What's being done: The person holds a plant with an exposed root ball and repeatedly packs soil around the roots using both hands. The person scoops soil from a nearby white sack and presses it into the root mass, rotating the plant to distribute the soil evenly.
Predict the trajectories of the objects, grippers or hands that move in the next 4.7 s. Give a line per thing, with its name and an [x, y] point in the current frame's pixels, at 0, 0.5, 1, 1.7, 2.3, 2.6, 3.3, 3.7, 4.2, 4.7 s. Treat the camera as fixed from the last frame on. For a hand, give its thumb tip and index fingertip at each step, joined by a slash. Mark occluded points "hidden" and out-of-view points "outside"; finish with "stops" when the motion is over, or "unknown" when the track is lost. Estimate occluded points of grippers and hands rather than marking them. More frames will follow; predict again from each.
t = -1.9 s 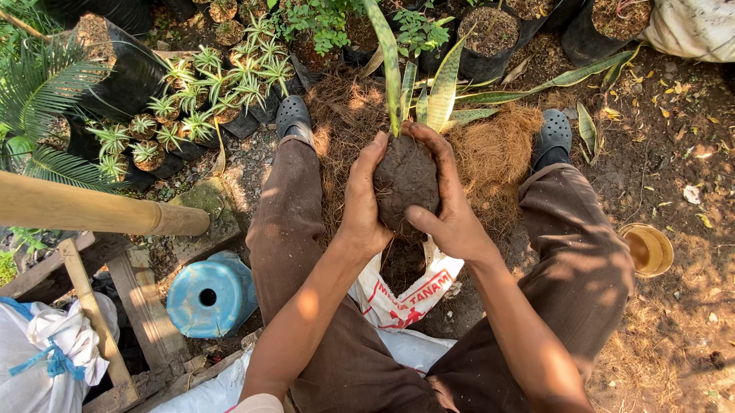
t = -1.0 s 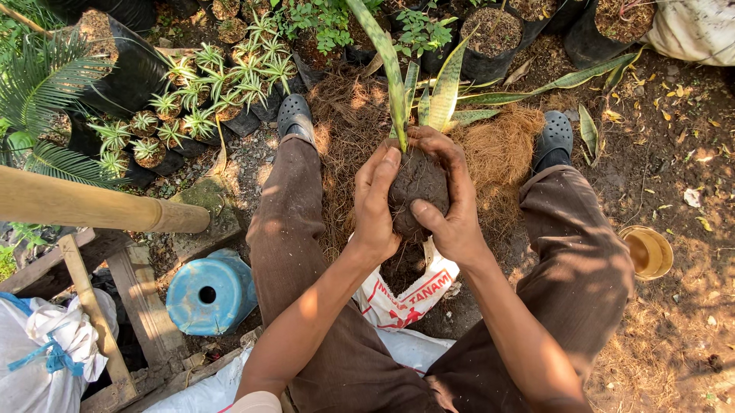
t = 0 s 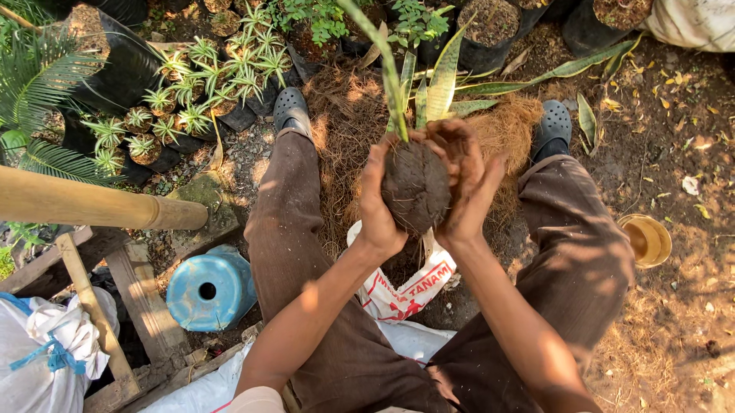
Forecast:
snake plant with soil root ball: [415, 181] [401, 181] stops
left hand: [373, 152]/[411, 137] [358, 146]/[404, 139] stops
right hand: [509, 153]/[445, 130] [387, 264]/[393, 249] [387, 276]/[398, 246] [389, 274]/[387, 253] [386, 264]/[386, 246] [385, 247]/[395, 243] [389, 241]/[397, 250] [384, 241]/[389, 244] [388, 244]/[403, 260] [386, 244]/[394, 259]

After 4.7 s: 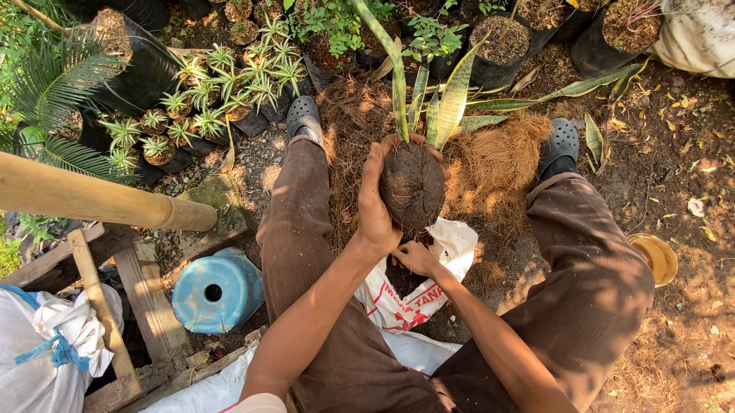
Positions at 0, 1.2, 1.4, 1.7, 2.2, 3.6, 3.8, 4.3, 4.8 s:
snake plant with soil root ball: [412, 182] [413, 182] [412, 182] [412, 183] [412, 185] [413, 179] [414, 174] [425, 179] [427, 178]
left hand: [372, 147]/[416, 141] [373, 148]/[416, 142] [373, 148]/[416, 143] [371, 148]/[414, 143] [372, 150]/[413, 143] [391, 166]/[408, 141] [420, 183]/[410, 142] [433, 180]/[426, 148] [443, 192]/[427, 141]
right hand: [391, 249]/[399, 264] [384, 253]/[389, 257] [385, 255]/[398, 267] [390, 254]/[400, 266] [386, 261]/[392, 261] [422, 199]/[440, 175] [424, 195]/[439, 144] [437, 192]/[442, 139] [454, 177]/[449, 135]

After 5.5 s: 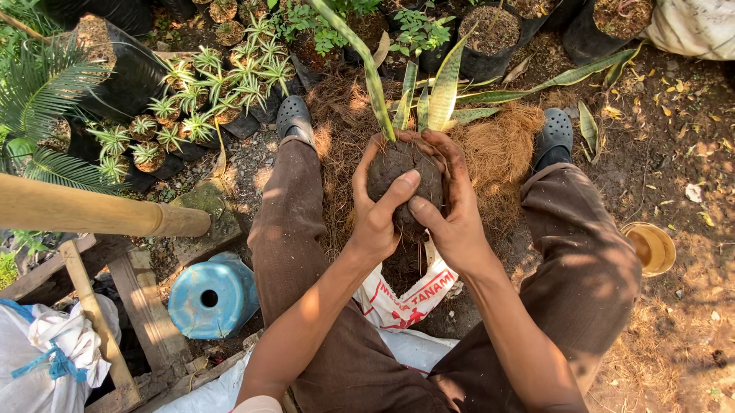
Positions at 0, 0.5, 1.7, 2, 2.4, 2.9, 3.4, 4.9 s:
snake plant with soil root ball: [405, 176] [412, 180] [412, 176] [416, 178] [426, 175] [422, 169] [424, 174] [409, 189]
left hand: [409, 180]/[385, 138] [425, 180]/[417, 146] [429, 186]/[401, 135] [413, 180]/[394, 139] [442, 214]/[415, 132] [440, 215]/[412, 128] [426, 187]/[410, 133] [391, 158]/[428, 161]
right hand: [410, 201]/[429, 133] [432, 180]/[438, 128] [434, 186]/[441, 125] [410, 211]/[437, 129] [437, 209]/[455, 128] [446, 189]/[453, 127] [441, 191]/[446, 130] [420, 238]/[428, 128]

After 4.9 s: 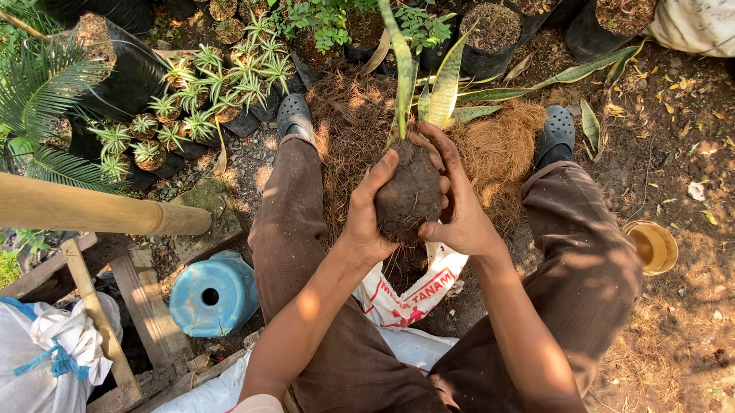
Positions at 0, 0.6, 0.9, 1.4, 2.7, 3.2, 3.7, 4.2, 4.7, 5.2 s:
left hand: [388, 153]/[427, 156] [396, 154]/[430, 154] [379, 140]/[408, 134] [377, 149]/[383, 133] [397, 173]/[379, 139] [386, 156]/[397, 135] [381, 150]/[405, 138] [379, 148]/[407, 137] [378, 142]/[406, 134] [390, 150]/[406, 141]
right hand: [418, 235]/[426, 122] [411, 226]/[431, 126] [400, 232]/[430, 126] [394, 232]/[415, 136] [427, 201]/[421, 140] [404, 225]/[416, 143] [389, 236]/[410, 141] [401, 233]/[416, 142] stops

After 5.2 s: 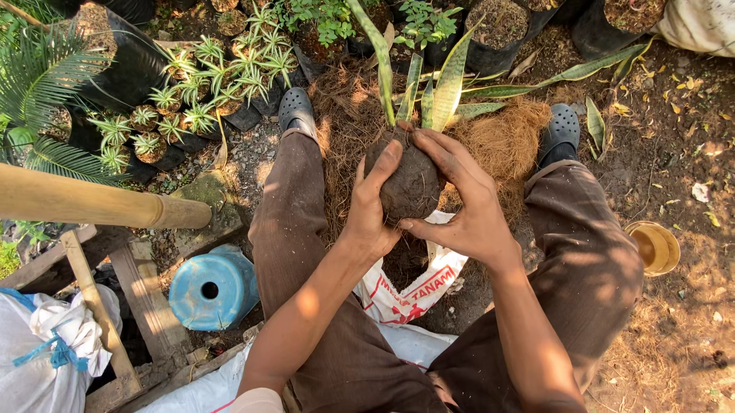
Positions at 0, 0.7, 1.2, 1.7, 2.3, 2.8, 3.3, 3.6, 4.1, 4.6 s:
snake plant with soil root ball: [408, 176] [410, 178] [416, 191] [418, 196] [419, 196] [424, 196] [433, 195] [434, 201] [436, 200] [438, 190]
left hand: [390, 147]/[406, 138] [408, 174]/[393, 135] [403, 172]/[416, 148] [406, 184]/[400, 148] [417, 188]/[414, 153] [411, 183]/[409, 155] [407, 172]/[423, 152] [415, 173]/[426, 160] [422, 172]/[430, 164] [427, 181]/[429, 145]
right hand: [401, 226]/[418, 137] [417, 208]/[430, 127] [440, 187]/[426, 136] [443, 180]/[429, 142] [453, 178]/[438, 158] [462, 187]/[431, 157] [459, 183]/[459, 140] [462, 193]/[435, 173] [465, 190]/[457, 146] [495, 162]/[468, 130]

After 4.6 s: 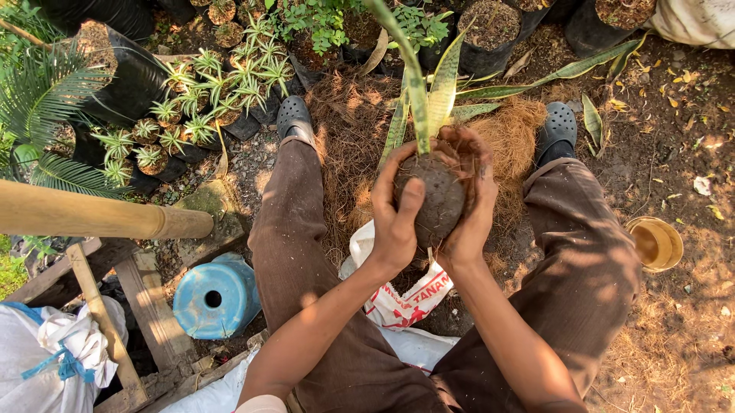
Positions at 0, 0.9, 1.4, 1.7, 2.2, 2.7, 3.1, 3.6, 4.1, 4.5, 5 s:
snake plant with soil root ball: [430, 193] [424, 189] [425, 190] [418, 190] [428, 190] [405, 178] [400, 183] stops
left hand: [418, 184]/[421, 148] [423, 172]/[423, 155] [404, 156]/[419, 149] [393, 153]/[414, 157] [388, 163]/[430, 141] [356, 138]/[405, 136] [355, 141]/[402, 139] stops
right hand: [484, 163]/[458, 132] [487, 175]/[456, 147] [477, 143]/[438, 133] [488, 164]/[451, 144] [486, 147]/[454, 140] [395, 219]/[394, 202] [391, 266]/[399, 236] [390, 275]/[394, 252] [387, 276]/[394, 251] [387, 277]/[396, 248] [392, 275]/[401, 251]

